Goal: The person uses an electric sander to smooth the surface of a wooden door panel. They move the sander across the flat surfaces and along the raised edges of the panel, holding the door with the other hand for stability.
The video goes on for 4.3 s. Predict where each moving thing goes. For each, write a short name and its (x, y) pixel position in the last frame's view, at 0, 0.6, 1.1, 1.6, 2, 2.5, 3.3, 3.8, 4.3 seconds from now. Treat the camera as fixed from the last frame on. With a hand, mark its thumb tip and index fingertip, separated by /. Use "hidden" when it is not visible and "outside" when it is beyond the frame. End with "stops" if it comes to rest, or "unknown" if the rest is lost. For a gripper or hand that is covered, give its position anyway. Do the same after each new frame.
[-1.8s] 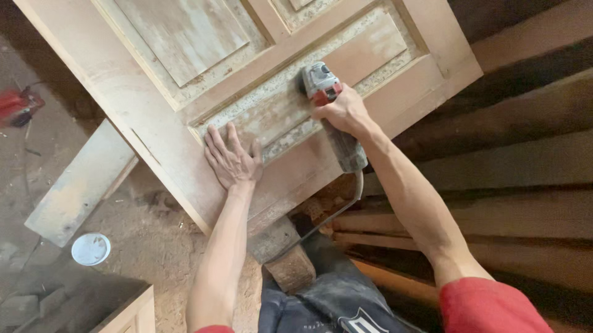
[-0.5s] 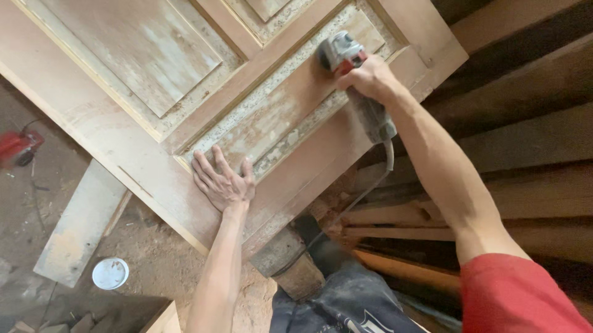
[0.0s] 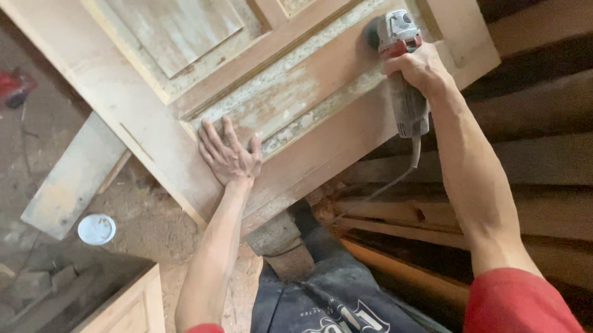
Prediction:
gray and red electric sander: (404, 67) (297, 148) (284, 230) (353, 209) (337, 208) (372, 162) (376, 125) (403, 110) (431, 59)
left hand: (257, 135)/(224, 116) (237, 140)/(219, 120) (227, 161)/(216, 140) (242, 164)/(216, 136) (247, 157)/(221, 131) (286, 156)/(260, 122) (278, 140)/(254, 111) (282, 145)/(255, 112) (284, 144)/(261, 117)
right hand: (386, 70)/(389, 55) (280, 157)/(282, 144) (270, 243)/(279, 212) (339, 218)/(345, 196) (324, 219)/(334, 197) (355, 166)/(361, 151) (360, 137)/(369, 117) (387, 111)/(392, 101) (417, 55)/(429, 54)

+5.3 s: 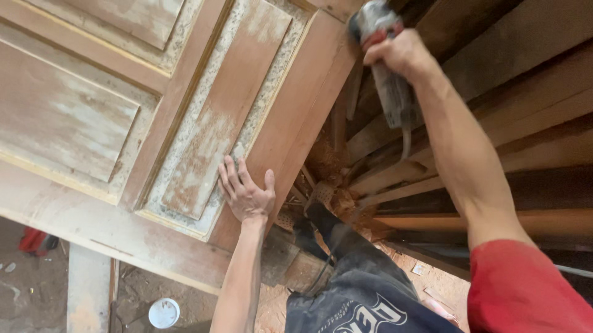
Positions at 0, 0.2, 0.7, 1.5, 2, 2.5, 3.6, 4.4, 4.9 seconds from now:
gray and red electric sander: (385, 56) (395, 26) (412, 34) (350, 41) (336, 95) (330, 100) (341, 111) (398, 67) (330, 177)
left hand: (269, 172)/(239, 158) (270, 172)/(239, 158) (272, 171)/(240, 156) (275, 169)/(245, 156) (278, 170)/(247, 155) (280, 168)/(250, 153) (282, 169)/(254, 153) (282, 171)/(253, 156) (267, 173)/(252, 158)
right hand: (365, 56)/(375, 47) (370, 21)/(376, 22) (392, 38)/(401, 38) (337, 50)/(339, 38) (319, 97)/(315, 82) (314, 119)/(313, 105) (326, 127)/(325, 109) (381, 72)/(386, 64) (319, 195)/(320, 169)

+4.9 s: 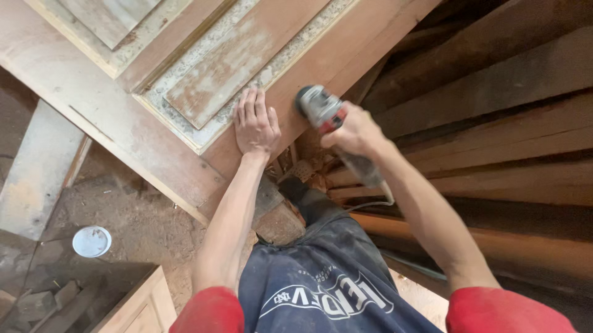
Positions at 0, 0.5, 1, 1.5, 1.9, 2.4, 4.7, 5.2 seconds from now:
gray and red electric sander: (339, 130) (372, 113) (365, 119) (325, 146) (395, 107) (330, 108) (263, 179) (218, 202)
left hand: (272, 110)/(260, 88) (264, 122)/(254, 102) (265, 125)/(252, 105) (268, 123)/(257, 103) (273, 124)/(258, 105) (268, 125)/(247, 101) unknown
right hand: (325, 143)/(331, 119) (358, 120)/(359, 105) (345, 130)/(346, 116) (313, 154)/(318, 133) (381, 112)/(383, 101) (315, 118)/(314, 100) (247, 193)/(248, 173) (207, 218)/(219, 185)

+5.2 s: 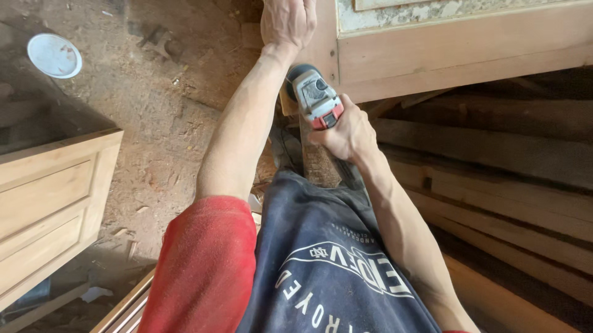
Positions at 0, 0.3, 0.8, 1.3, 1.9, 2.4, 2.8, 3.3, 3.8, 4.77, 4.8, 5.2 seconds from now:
gray and red electric sander: (331, 124) (325, 121) (427, 99) (419, 94) (528, 12) outside (545, 39) outside outside (358, 138) (349, 141) (336, 143)
right hand: (316, 136)/(334, 105) (312, 134)/(330, 102) (406, 104)/(411, 85) (411, 101)/(424, 74) (522, 6)/(520, 2) outside (531, 37)/(541, 15) outside outside (337, 146)/(358, 117) (327, 148)/(348, 116) (310, 144)/(321, 121)

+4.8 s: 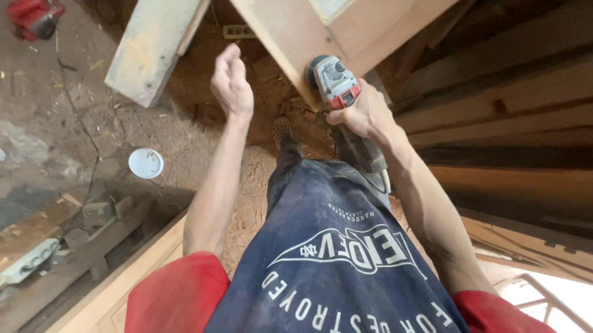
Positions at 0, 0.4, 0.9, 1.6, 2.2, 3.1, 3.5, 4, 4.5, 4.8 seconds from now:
gray and red electric sander: (350, 109) (338, 113) (320, 119) (339, 116) (330, 87) (325, 83) (303, 100) (237, 50) (293, 133) (298, 135)
left hand: (240, 58)/(239, 44) (237, 83)/(236, 70) (240, 75)/(241, 61) (263, 62)/(264, 38) (256, 60)/(267, 39) (268, 53)/(256, 18) (262, 40)/(260, 19) (262, 26)/(274, 9) (329, 117)/(337, 114) (335, 123)/(343, 120)
right hand: (332, 119)/(346, 89) (316, 118)/(322, 99) (302, 126)/(308, 109) (314, 118)/(324, 104) (307, 90)/(320, 74) (304, 80)/(316, 65) (280, 93)/(293, 75) (234, 37)/(248, 31) (282, 121)/(300, 119) (289, 121)/(304, 120)

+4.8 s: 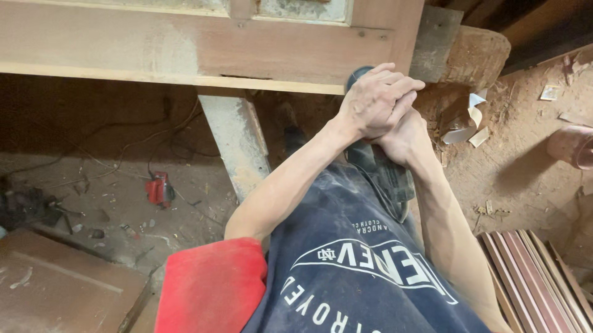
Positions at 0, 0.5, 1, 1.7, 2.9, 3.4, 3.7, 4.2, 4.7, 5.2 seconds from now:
gray and red electric sander: (385, 134) (325, 103) (405, 133) (411, 124) (457, 82) (474, 60) (432, 84) (431, 102) (328, 113) (285, 156)
left hand: (412, 97)/(419, 86) (325, 59)/(335, 48) (436, 93)/(446, 85) (428, 86)/(440, 72) (368, 54)/(346, 17) (363, 53)/(335, 16) (359, 43)/(328, 7) (329, 61)/(319, 41) (329, 164)/(307, 122) (293, 194)/(264, 149)
right hand: (366, 129)/(378, 115) (305, 112)/(321, 92) (391, 135)/(408, 110) (389, 125)/(407, 107) (438, 78)/(446, 61) (444, 62)/(451, 55) (417, 86)/(426, 71) (418, 92)/(416, 90) (350, 88)/(342, 80) (295, 139)/(285, 129)

